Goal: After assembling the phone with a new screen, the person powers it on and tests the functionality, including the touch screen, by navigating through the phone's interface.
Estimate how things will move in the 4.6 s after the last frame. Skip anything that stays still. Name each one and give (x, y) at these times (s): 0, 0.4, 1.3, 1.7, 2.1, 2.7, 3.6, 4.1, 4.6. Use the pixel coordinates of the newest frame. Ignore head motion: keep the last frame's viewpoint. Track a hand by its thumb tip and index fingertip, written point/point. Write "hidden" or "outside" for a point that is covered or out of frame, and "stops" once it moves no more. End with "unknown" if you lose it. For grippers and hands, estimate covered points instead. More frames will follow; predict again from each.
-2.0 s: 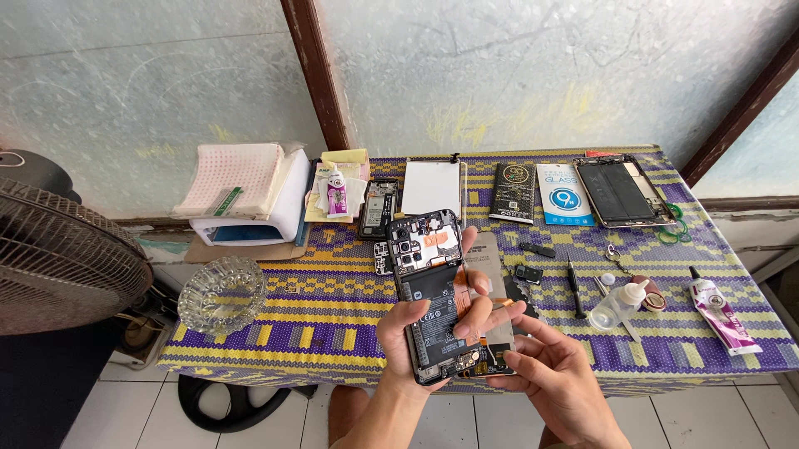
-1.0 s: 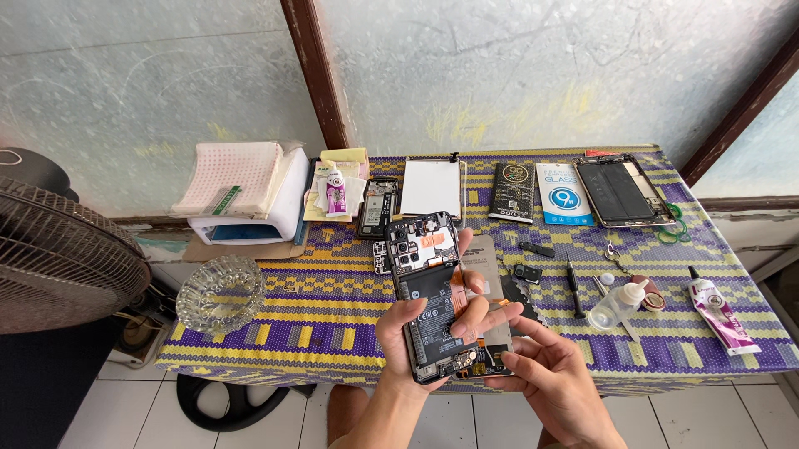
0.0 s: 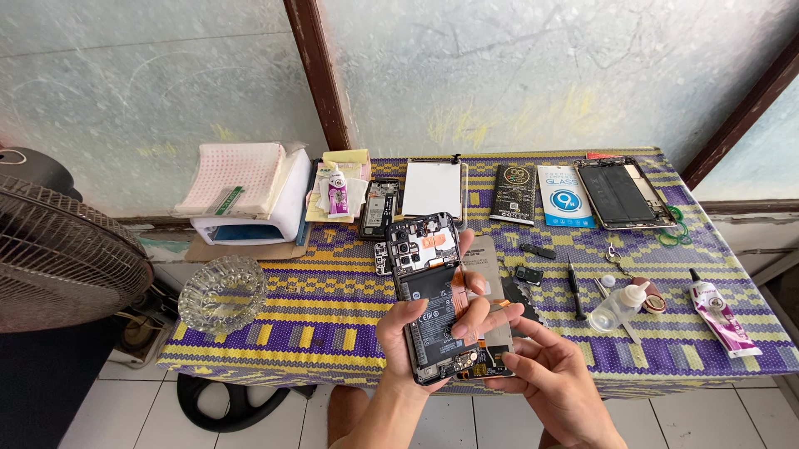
black smartphone with exposed back: (432, 297) (431, 297) (424, 292) (424, 293) (411, 285) (393, 283) (376, 316) stops
grey display panel with orange flex cable: (487, 302) (486, 302) (484, 310) (482, 311) (477, 317) stops
left hand: (425, 305)/(471, 242) (425, 304)/(470, 244) (419, 298)/(461, 240) (419, 300)/(462, 240) (402, 292)/(446, 230) (384, 291)/(426, 228) (377, 326)/(400, 259) stops
right hand: (512, 363)/(509, 323) (510, 363)/(506, 322) (512, 366)/(506, 327) (512, 367)/(506, 328) (509, 373)/(501, 331) (507, 377)/(498, 337) stops

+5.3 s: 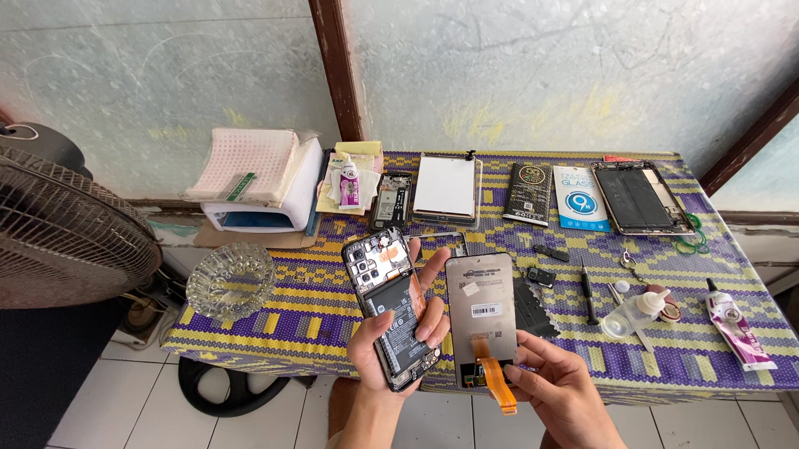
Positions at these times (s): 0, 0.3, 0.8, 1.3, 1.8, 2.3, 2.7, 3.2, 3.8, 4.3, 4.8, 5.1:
black smartphone with exposed back: (392, 308) (390, 308) (386, 307) (341, 324) (309, 356) (350, 359) (384, 327) (478, 229) (474, 191) (468, 201) stops
grey display panel with orange flex cable: (482, 319) (481, 319) (477, 318) (445, 311) (422, 305) (355, 274) (347, 271) stops
left hand: (392, 318)/(418, 251) (389, 319)/(416, 251) (388, 317)/(412, 252) (340, 329)/(361, 269) (300, 366)/(332, 298) (321, 356)/(382, 306) (358, 310)/(410, 302) (469, 236)/(452, 202) (452, 181)/(489, 178) (445, 189)/(481, 185) (449, 192)/(487, 192) (450, 193)/(492, 195)
right hand: (511, 376)/(503, 336) (510, 376)/(504, 336) (505, 374)/(499, 333) (476, 358)/(468, 325) (449, 352)/(442, 315) (375, 301)/(364, 290) (418, 286)/(409, 284) (495, 260)/(488, 243) (485, 216)/(479, 202) (482, 228)/(489, 219) (516, 214)/(516, 222) (519, 211)/(530, 214)

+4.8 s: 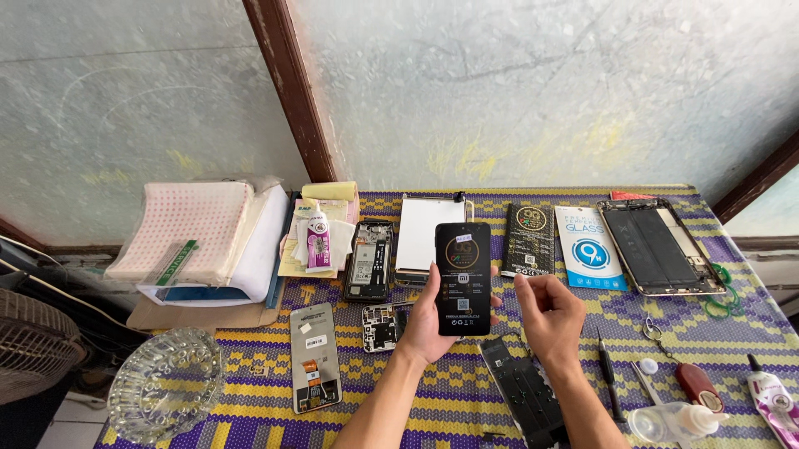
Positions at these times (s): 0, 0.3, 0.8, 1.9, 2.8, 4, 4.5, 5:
right hand: (517, 284)/(518, 293) (522, 281)/(535, 282) (519, 282)/(523, 293) (518, 281)/(518, 305) (511, 284)/(503, 279) (492, 298)/(487, 279) (491, 298)/(486, 279) (490, 298)/(487, 286)

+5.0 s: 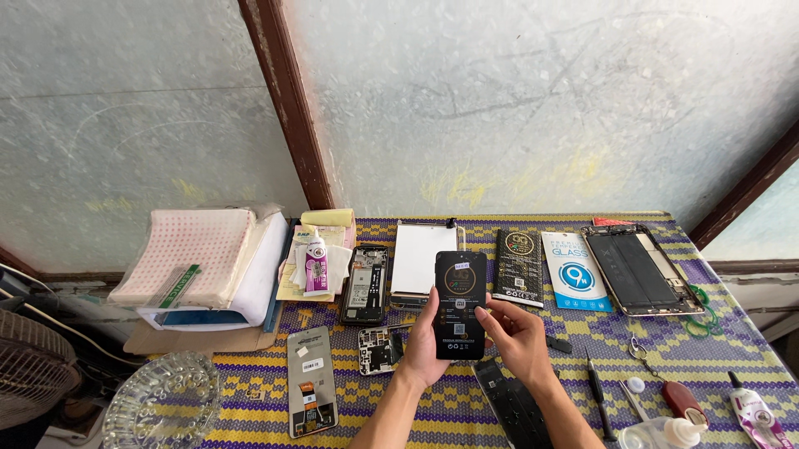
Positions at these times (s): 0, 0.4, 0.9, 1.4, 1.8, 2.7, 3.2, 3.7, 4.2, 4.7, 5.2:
black smartphone with exposed back: (461, 306) (460, 306) (461, 305) (466, 310) (487, 326) (478, 317) (488, 328) (458, 302) (448, 301) (433, 316) (440, 320)
left hand: (435, 295)/(479, 291) (435, 295)/(479, 290) (435, 295)/(480, 291) (447, 300)/(486, 300) (474, 318)/(503, 325) (456, 303)/(495, 308) (473, 315)/(504, 319) (435, 294)/(483, 292) (429, 298)/(437, 286) (437, 301)/(421, 265) (449, 301)/(426, 271)
right hand: (481, 320)/(478, 308) (482, 320)/(478, 310) (481, 320)/(477, 310) (497, 312)/(504, 280) (523, 304)/(523, 292) (502, 317)/(503, 308) (512, 307)/(542, 271) (499, 311)/(495, 321) (464, 342)/(465, 326) (449, 351)/(450, 331) (464, 334)/(456, 323)

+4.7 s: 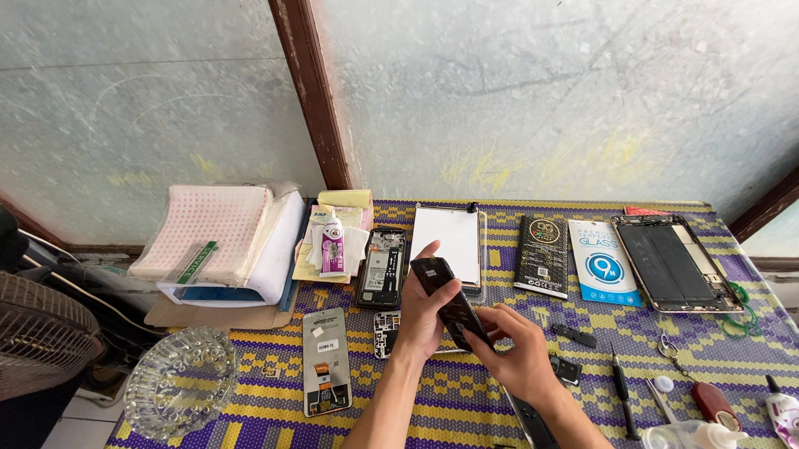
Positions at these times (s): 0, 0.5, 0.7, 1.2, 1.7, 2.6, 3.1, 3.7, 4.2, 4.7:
black smartphone with exposed back: (452, 304) (459, 308) (466, 303) (472, 300) (477, 295) (472, 283) (470, 283) (486, 291) (481, 288) (467, 282)
left hand: (457, 289)/(440, 251) (470, 289)/(445, 257) (459, 281)/(455, 260) (460, 282)/(463, 268) (436, 274)/(464, 266) (442, 275)/(488, 275) (442, 276)/(485, 276) (456, 283)/(503, 284) (453, 279)/(505, 285) (440, 275)/(489, 274)
right hand: (467, 341)/(468, 320) (483, 324)/(475, 312) (491, 315)/(483, 305) (499, 310)/(484, 300) (504, 310)/(491, 296) (510, 312)/(500, 291) (503, 318)/(482, 304) (509, 316)/(507, 283) (522, 304)/(525, 291) (506, 311)/(500, 291)

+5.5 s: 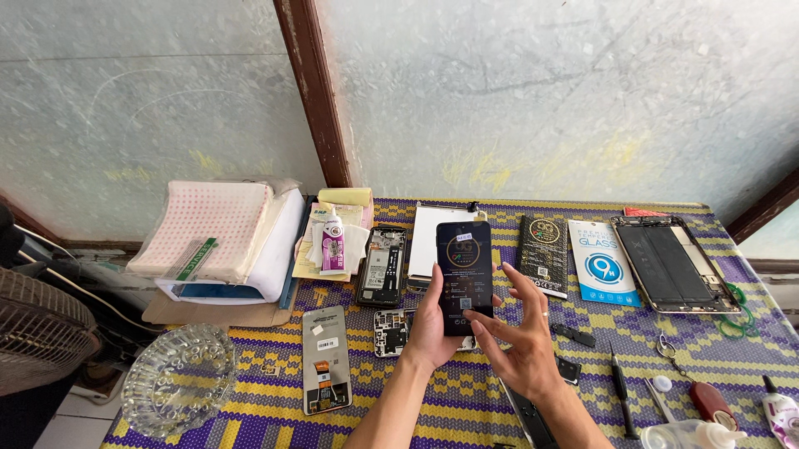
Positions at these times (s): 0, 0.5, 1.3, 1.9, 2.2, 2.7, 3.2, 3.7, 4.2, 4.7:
black smartphone with exposed back: (464, 278) (464, 279) (462, 278) (465, 280) (467, 279) (470, 280) (484, 289) (482, 289) stops
left hand: (435, 272)/(490, 274) (434, 272)/(489, 269) (432, 270)/(487, 267) (438, 271)/(490, 268) (439, 274)/(496, 275) (442, 276)/(493, 272) (452, 286)/(497, 283) (451, 284)/(503, 283) (449, 284)/(496, 278) (448, 282)/(496, 273)
right hand: (477, 331)/(467, 318) (489, 325)/(480, 311) (482, 335)/(472, 323) (485, 329)/(511, 280) (469, 345)/(511, 276) (466, 349)/(506, 278) (479, 330)/(471, 305) (491, 323)/(487, 304) (496, 321)/(491, 304) (502, 319)/(496, 305)

